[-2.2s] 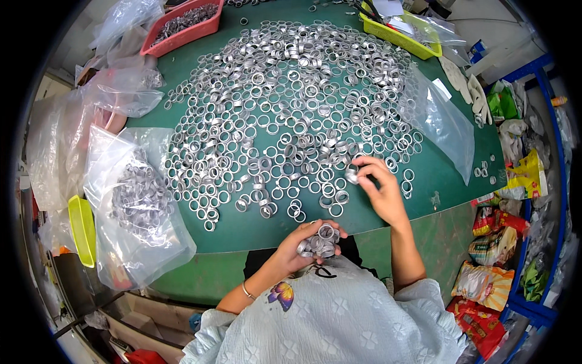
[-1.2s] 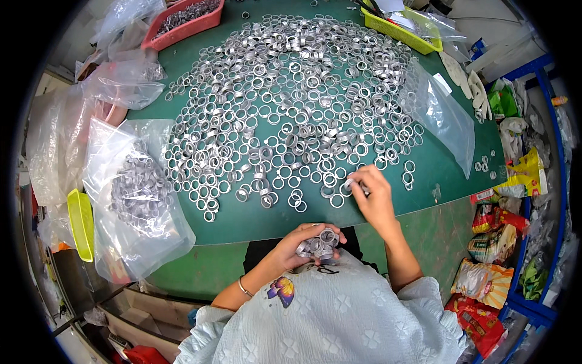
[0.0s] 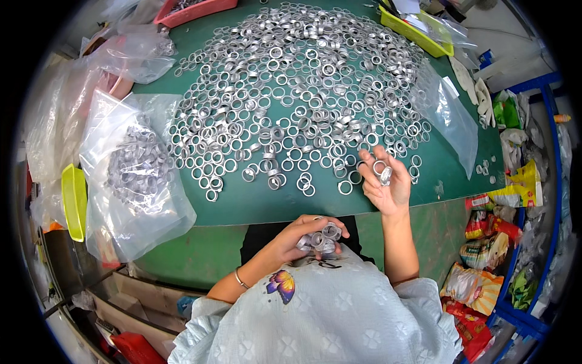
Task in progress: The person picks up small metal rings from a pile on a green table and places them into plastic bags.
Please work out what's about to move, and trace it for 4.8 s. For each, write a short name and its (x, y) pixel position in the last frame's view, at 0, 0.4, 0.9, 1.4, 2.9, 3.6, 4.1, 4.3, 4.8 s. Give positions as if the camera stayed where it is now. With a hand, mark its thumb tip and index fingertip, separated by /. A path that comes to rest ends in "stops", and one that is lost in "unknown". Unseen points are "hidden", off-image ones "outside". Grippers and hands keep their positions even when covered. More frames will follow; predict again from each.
large handful of metal rings: (320, 239) (307, 244) (303, 244) (304, 244) (296, 240) (290, 237) stops
small handful of metal rings: (384, 173) (330, 179) (320, 165) hidden hidden hidden (256, 107) (255, 108) (250, 111)
left hand: (323, 218)/(340, 228) (309, 223)/(327, 232) (307, 225)/(325, 234) (308, 225)/(326, 234) (300, 221)/(321, 225) (290, 218)/(312, 221) stops
right hand: (388, 153)/(377, 158) (306, 182)/(302, 170) (300, 170)/(303, 167) (284, 163)/(285, 151) (233, 138)/(228, 130) (231, 121)/(231, 115) (252, 81)/(247, 93) (229, 117)/(237, 118) (231, 132)/(230, 125)

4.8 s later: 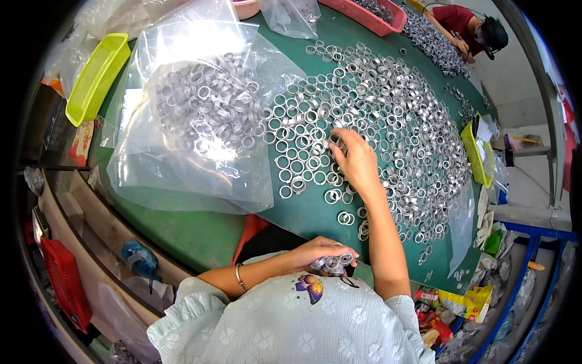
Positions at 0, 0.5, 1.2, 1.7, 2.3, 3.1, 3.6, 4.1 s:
large handful of metal rings: (332, 264) (333, 262) (333, 255) (301, 229) (304, 228) (320, 223) (190, 198) hidden
small handful of metal rings: (369, 148) (365, 148) (362, 177) (366, 177) (370, 177) (329, 229) (198, 202) hidden
left hand: (347, 248)/(356, 257) (347, 247)/(356, 257) (340, 233)/(354, 241) (293, 205)/(314, 203) (296, 203)/(316, 201) (304, 201)/(322, 191) (177, 205)/(187, 183) (164, 104)/(169, 92)
right hand: (332, 146)/(334, 139) (369, 129)/(361, 122) (355, 153)/(346, 155) (339, 138)/(338, 133) (374, 160)/(368, 153) (316, 218)/(318, 213) (184, 207)/(175, 192) (169, 108)/(198, 72)

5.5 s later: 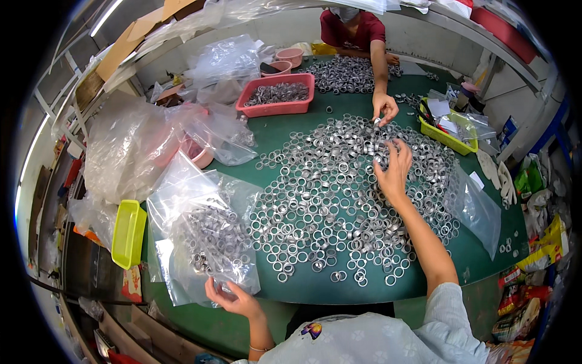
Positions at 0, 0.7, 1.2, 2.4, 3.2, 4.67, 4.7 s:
wide silver ring: (376, 122) (377, 128) (366, 183) (371, 225) (386, 243) (391, 117) (391, 116)
left hand: (226, 284)/(209, 280) (271, 293)/(267, 291) (288, 282)/(292, 278) (370, 244)/(366, 225) (379, 250)/(382, 242) (290, 291)/(297, 284) (291, 291)/(298, 283)
right hand: (375, 163)/(385, 145) (372, 134)/(379, 127) (367, 186)/(364, 169) (372, 230)/(372, 211) (387, 249)/(382, 238) (392, 112)/(394, 117) (392, 112)/(394, 117)

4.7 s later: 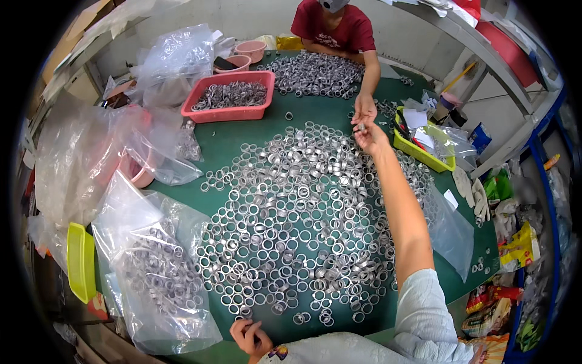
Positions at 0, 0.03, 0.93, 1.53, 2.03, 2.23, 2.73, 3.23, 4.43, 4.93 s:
small metal ring: hidden hidden hidden hidden hidden hidden hidden (302, 234) (289, 294) (292, 302)
few metal rings: hidden hidden hidden hidden hidden hidden hidden hidden (305, 250) (333, 259)
left hand: (252, 328)/(258, 323) (252, 329)/(258, 323) (259, 322)/(262, 316) (255, 320)/(256, 314) (256, 320)/(254, 313) (257, 316)/(255, 310) (274, 313)/(276, 305) (309, 246)/(309, 237) (278, 294)/(288, 282) (279, 300)/(293, 290)
right hand: (362, 121)/(364, 127) (362, 121)/(364, 127) (288, 234)/(287, 207) (340, 152)/(347, 139) (310, 213)/(316, 195) (314, 235)/(317, 222) (345, 285)/(345, 280) (353, 220)/(352, 207) (307, 255)/(305, 243) (326, 244)/(315, 245)

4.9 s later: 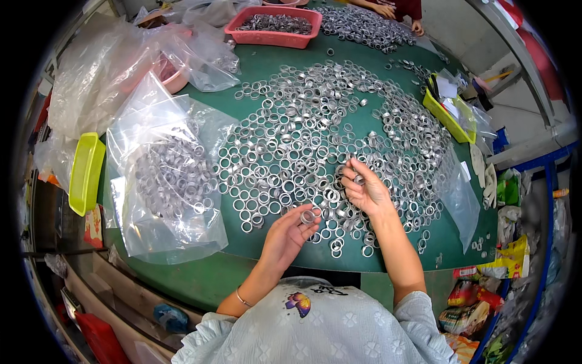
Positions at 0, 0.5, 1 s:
few metal rings: (357, 178) (343, 192) (344, 173)
right hand: (354, 162)/(343, 160) (334, 192)/(335, 187) (328, 179)/(332, 174)

